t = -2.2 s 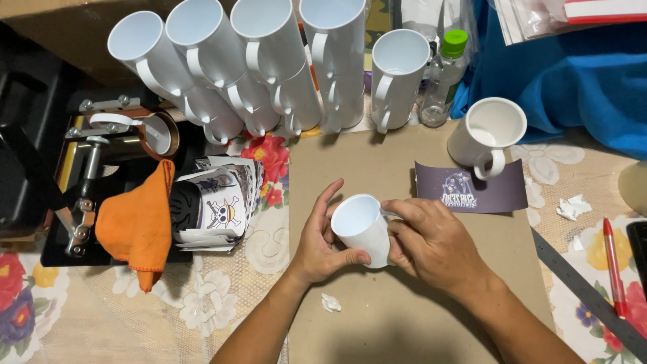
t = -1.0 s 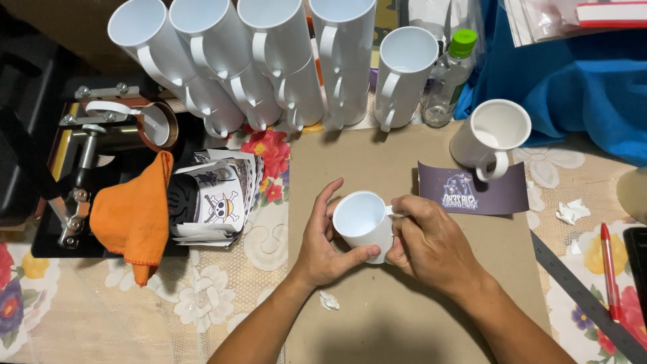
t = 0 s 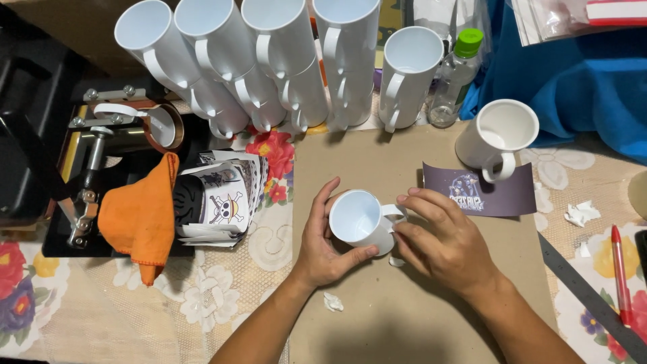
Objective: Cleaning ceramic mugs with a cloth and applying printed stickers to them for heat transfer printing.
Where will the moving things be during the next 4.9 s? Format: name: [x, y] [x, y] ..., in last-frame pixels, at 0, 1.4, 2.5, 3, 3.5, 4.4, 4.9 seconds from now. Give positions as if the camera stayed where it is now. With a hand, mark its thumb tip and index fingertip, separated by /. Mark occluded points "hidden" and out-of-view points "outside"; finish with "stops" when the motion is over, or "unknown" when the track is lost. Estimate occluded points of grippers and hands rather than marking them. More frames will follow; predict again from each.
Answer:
small white mug: [362, 222] [356, 215] [322, 187] [352, 174] [331, 176] [314, 166] [314, 162]
white transfer paper strip with pink cartoon print: [377, 239] [370, 242] [412, 234] [433, 213] [430, 200] [447, 202] [402, 236]
left hand: [377, 254]/[335, 180] [370, 246]/[333, 176] [313, 217]/[323, 211] [337, 220]/[345, 211] [340, 211]/[336, 222] [340, 208]/[318, 216] [415, 271]/[400, 166]
right hand: [397, 230]/[398, 227] [393, 246]/[396, 239] [503, 238]/[478, 234] [486, 234]/[500, 212] [492, 225]/[528, 189] [474, 229]/[503, 188] [433, 242]/[450, 193]

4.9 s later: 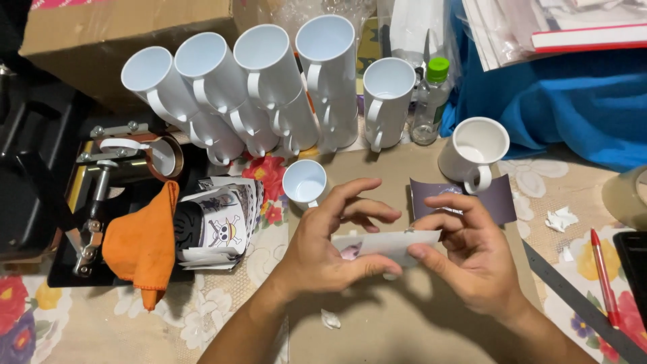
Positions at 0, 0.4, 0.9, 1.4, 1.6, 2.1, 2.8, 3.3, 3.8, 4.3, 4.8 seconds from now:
white transfer paper strip with pink cartoon print: [386, 247] [378, 201] [371, 213] [366, 215] [365, 215] [363, 217] [363, 222] [365, 227] stops
left hand: [397, 277]/[378, 183] [373, 208]/[358, 165] [369, 208]/[353, 174] [375, 214]/[355, 185] [376, 215]/[357, 187] [375, 216]/[356, 187] [376, 217]/[353, 182] [383, 224]/[357, 184] [379, 222]/[352, 182] [383, 229]/[361, 189] [380, 224]/[353, 186]
right hand: [416, 251]/[429, 205] [393, 189]/[404, 175] [386, 197]/[381, 184] [386, 203]/[377, 189] [384, 205]/[378, 189] [386, 206]/[378, 194] [386, 205]/[388, 200] [386, 213]/[400, 208] [391, 208]/[396, 204] [385, 214]/[399, 206] [393, 210]/[401, 202]

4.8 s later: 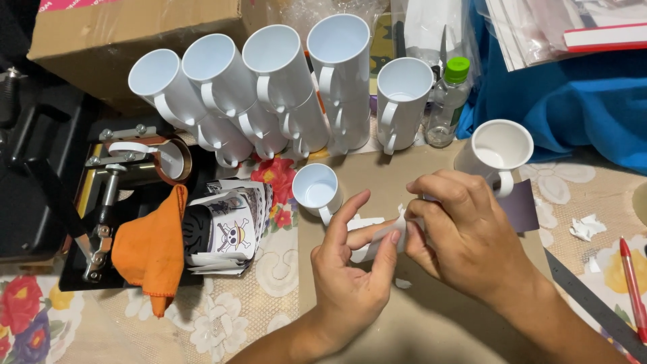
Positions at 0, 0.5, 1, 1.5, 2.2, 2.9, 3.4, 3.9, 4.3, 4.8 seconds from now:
left hand: [395, 236]/[366, 194] [393, 235]/[363, 194] [389, 232]/[357, 192] [399, 240]/[370, 198] [391, 236]/[360, 194] [400, 239]/[370, 202] [391, 234]/[355, 193] [400, 239]/[366, 201] [396, 235]/[360, 194] [388, 236]/[355, 189]
right hand: [409, 219]/[417, 212] [403, 222]/[400, 205] [413, 217]/[417, 206] [404, 230]/[417, 221] [407, 228]/[418, 215] [403, 233]/[418, 222] [416, 226]/[421, 214] [410, 225]/[416, 219] [408, 225]/[418, 218] [422, 217]/[419, 218]

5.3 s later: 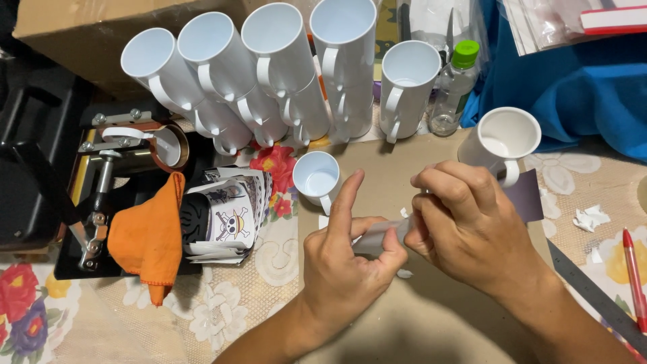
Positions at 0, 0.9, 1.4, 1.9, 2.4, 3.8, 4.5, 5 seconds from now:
white transfer paper strip with pink cartoon print: [378, 239] [339, 206] [321, 200] [332, 201] [362, 190] [360, 185] [361, 190] [364, 196]
left hand: [387, 230]/[356, 174] [332, 202]/[271, 146] [311, 190]/[239, 136] [322, 191]/[265, 139] [321, 178]/[287, 134] [387, 210]/[378, 174] [391, 215]/[374, 176] [399, 221]/[388, 189]
right hand: [429, 207]/[426, 206] [426, 225]/[428, 210] [634, 214]/[629, 209] [595, 234]/[588, 217] [410, 243]/[429, 233] [414, 197]/[423, 186] [411, 207]/[415, 200] [415, 206]/[420, 201]

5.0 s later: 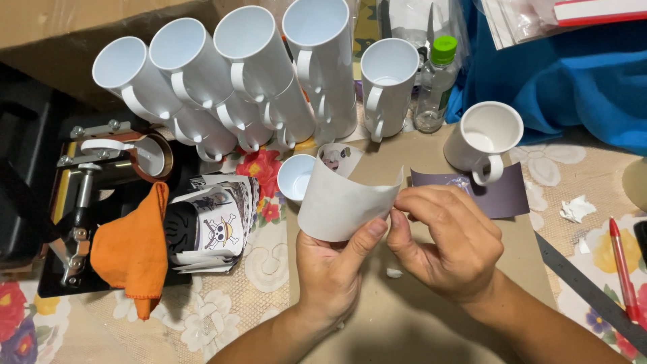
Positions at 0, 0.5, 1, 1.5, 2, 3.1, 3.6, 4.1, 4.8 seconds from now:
right hand: [395, 209]/[401, 203] [391, 209]/[397, 202] [392, 212]/[391, 203] [400, 207]/[399, 201] [389, 211]/[396, 217] [384, 220]/[397, 211] [388, 216]/[412, 215] [390, 215]/[412, 223] [390, 213]/[404, 214]

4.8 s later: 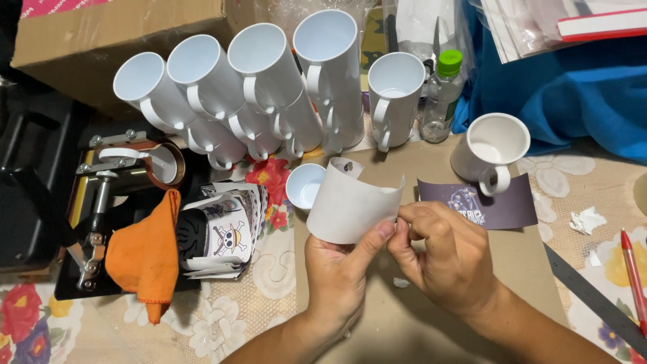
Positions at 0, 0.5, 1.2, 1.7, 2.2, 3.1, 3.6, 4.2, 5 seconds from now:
white transfer paper strip with pink cartoon print: [353, 205] [352, 205] [353, 208] [355, 208] [355, 208] [339, 201] [328, 199] [339, 200] [352, 264]
left hand: [391, 227]/[378, 202] [387, 225]/[372, 196] [389, 231]/[377, 206] [387, 229]/[374, 200] [384, 228]/[364, 191] [363, 218]/[335, 176] [349, 220]/[324, 180] [352, 223]/[334, 184] [332, 337]/[304, 217]
right hand: [396, 222]/[409, 224] [400, 221]/[411, 217] [401, 220]/[408, 224] [405, 223]/[410, 227] [410, 222]/[413, 226] [495, 202]/[492, 191] [609, 227]/[603, 224] [588, 239]/[594, 222] [388, 261]/[367, 238]

